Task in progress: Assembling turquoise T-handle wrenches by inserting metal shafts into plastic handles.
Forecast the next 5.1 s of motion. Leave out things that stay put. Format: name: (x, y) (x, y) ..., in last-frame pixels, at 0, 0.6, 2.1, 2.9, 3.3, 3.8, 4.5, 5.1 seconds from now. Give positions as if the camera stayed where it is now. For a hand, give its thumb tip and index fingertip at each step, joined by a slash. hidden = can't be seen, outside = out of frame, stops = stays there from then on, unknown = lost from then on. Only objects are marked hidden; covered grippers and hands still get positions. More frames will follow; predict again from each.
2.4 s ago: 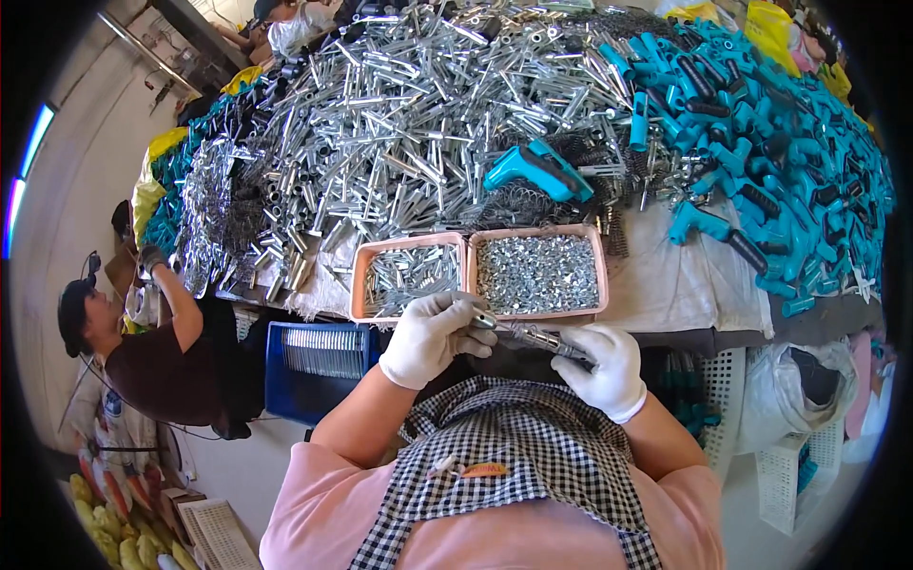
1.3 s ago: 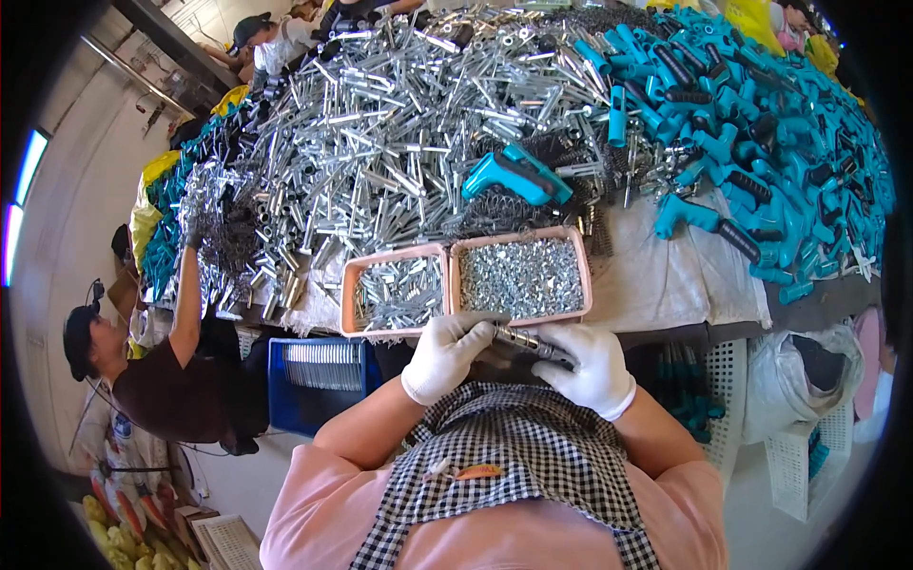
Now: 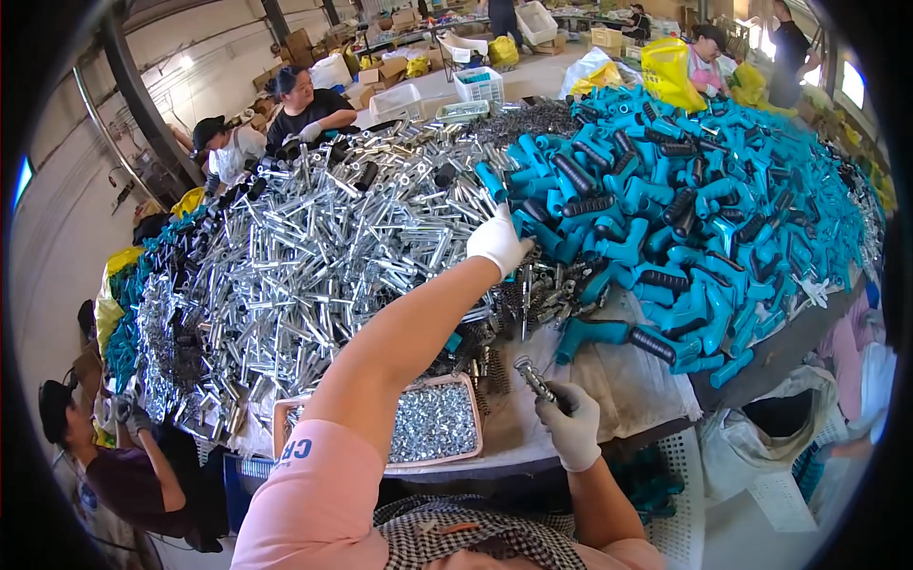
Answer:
metal valve shaft with spring: (536, 383) (507, 437) (350, 473) hidden hidden hidden hidden hidden
straight turquoise plastic sleeve: hidden (415, 406) (386, 483) (418, 508) (413, 508) (404, 504) stops
left hand: (527, 244)/(493, 210) (408, 423)/(400, 387) (339, 459)/(338, 454) (393, 517)/(393, 510) (393, 513)/(387, 506) (384, 500)/(382, 494) (377, 498)/(371, 494) (380, 505)/(371, 499)
right hand: (537, 403)/(540, 389) (501, 456)/(511, 436) (399, 503)/(408, 483) (407, 521)/(412, 500) (401, 524)/(410, 506) (393, 520)/(399, 499) (397, 515)/(403, 492) (394, 516)/(399, 492)

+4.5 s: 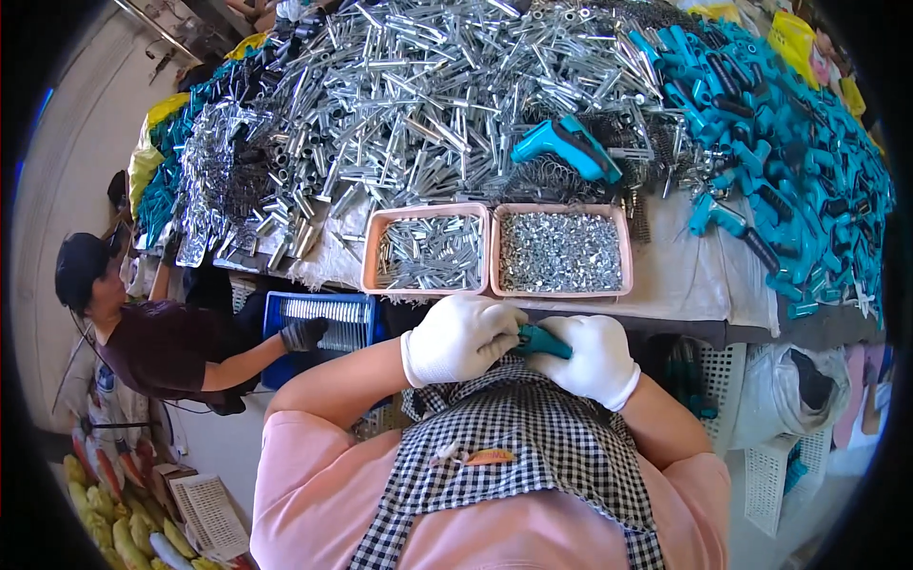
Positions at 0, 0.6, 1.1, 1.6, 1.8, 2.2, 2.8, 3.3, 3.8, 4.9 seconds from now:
straight turquoise plastic sleeve: (541, 341) (540, 342) (532, 362) (540, 348) (567, 299) (642, 295) (634, 299) (616, 302) (591, 311) (674, 322)
left hand: (508, 341)/(504, 335) (510, 351)/(506, 341) (511, 365)/(503, 355) (517, 344)/(512, 334) (499, 292)/(498, 289) (604, 352)/(601, 333) (601, 341)/(591, 330) (592, 334)/(583, 324) (600, 339)/(611, 301) (592, 348)/(599, 334)
right hand: (527, 365)/(539, 336) (523, 367)/(534, 335) (516, 382)/(528, 357) (523, 368)/(534, 346) (582, 332)/(569, 339) (658, 333)/(594, 334) (645, 351)/(600, 324) (635, 332)/(588, 312) (618, 340)/(588, 382) (669, 357)/(691, 329)

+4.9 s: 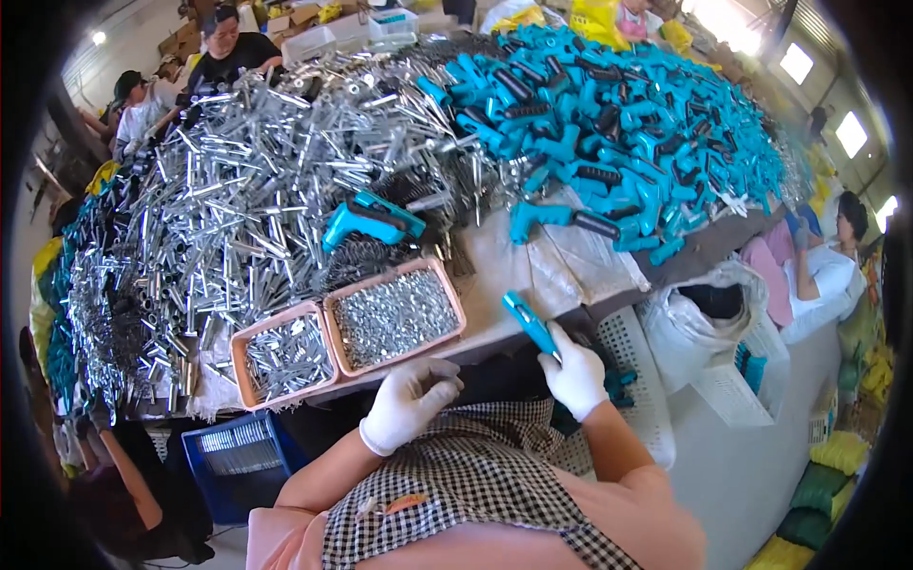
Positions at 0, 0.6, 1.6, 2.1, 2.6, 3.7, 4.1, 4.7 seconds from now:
metal valve shaft with spring: hidden hidden hidden hidden hidden hidden (510, 380) (467, 412)
straight turquoise plastic sleeve: (532, 325) (410, 434) (429, 360) (438, 360) (428, 351) (453, 353) (464, 330) (424, 388)
left hand: (451, 384)/(455, 369) (404, 451)/(392, 431) (392, 327)/(397, 300) (383, 329)/(385, 324) (373, 324)/(370, 315) (423, 353)/(420, 324) (404, 315)/(399, 314) (406, 396)/(397, 376)
right hand: (543, 357)/(552, 323) (446, 437)/(412, 413) (460, 389)/(447, 349) (471, 387)/(460, 353) (465, 377)/(453, 343) (475, 386)/(460, 333) (489, 352)/(466, 329) (435, 395)/(409, 371)

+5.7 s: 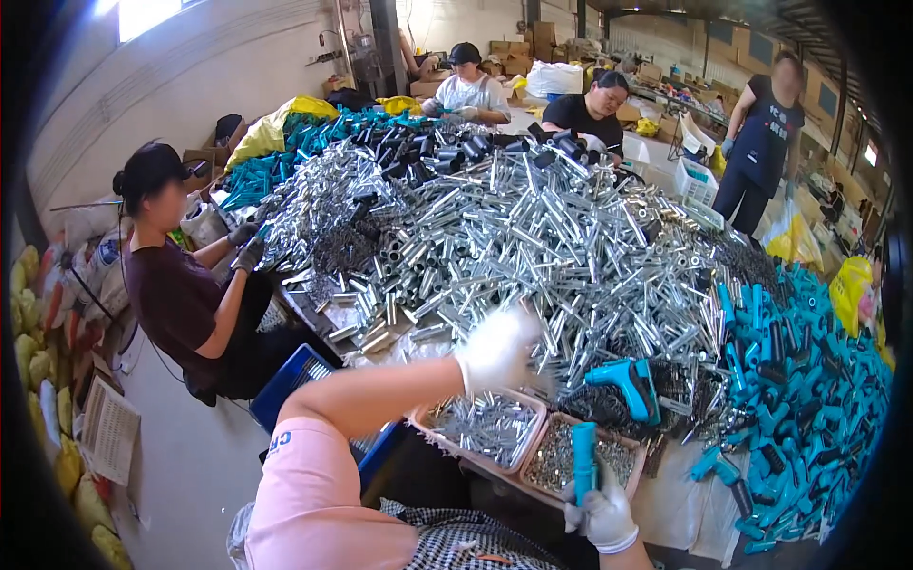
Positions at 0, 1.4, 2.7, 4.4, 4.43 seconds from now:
straight turquoise plastic sleeve: (585, 462) (535, 523) (569, 488) hidden hidden
turquoise pistol handle with black grip: (726, 472) (726, 472) (726, 472) (614, 540) (609, 542)
black ribbed nozzle cap: hidden (538, 482) (547, 495) (539, 510) (537, 512)
left hand: (533, 377)/(530, 339) (525, 475)/(553, 455) (547, 520)/(542, 501) (519, 514)/(523, 494) (516, 517)/(521, 497)
right hand: (583, 492)/(583, 458) (556, 530)/(523, 503) (682, 462)/(682, 453) (606, 560)/(601, 530) (598, 560)/(593, 529)

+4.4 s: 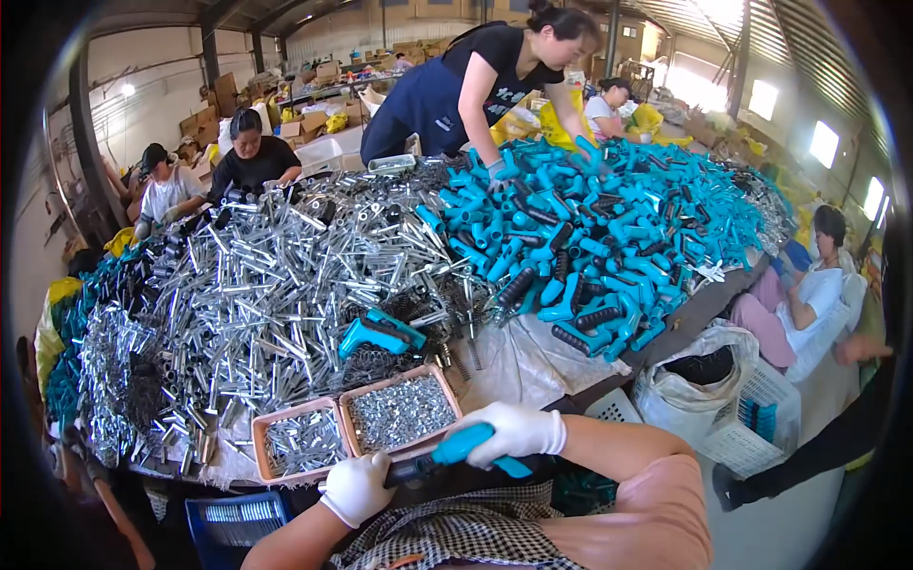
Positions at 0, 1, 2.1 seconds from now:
turquoise pistol handle with black grip: (469, 445) (459, 465) (456, 440)
right hand: (475, 463)/(445, 446) (451, 410)/(429, 383) (429, 380)/(413, 382)

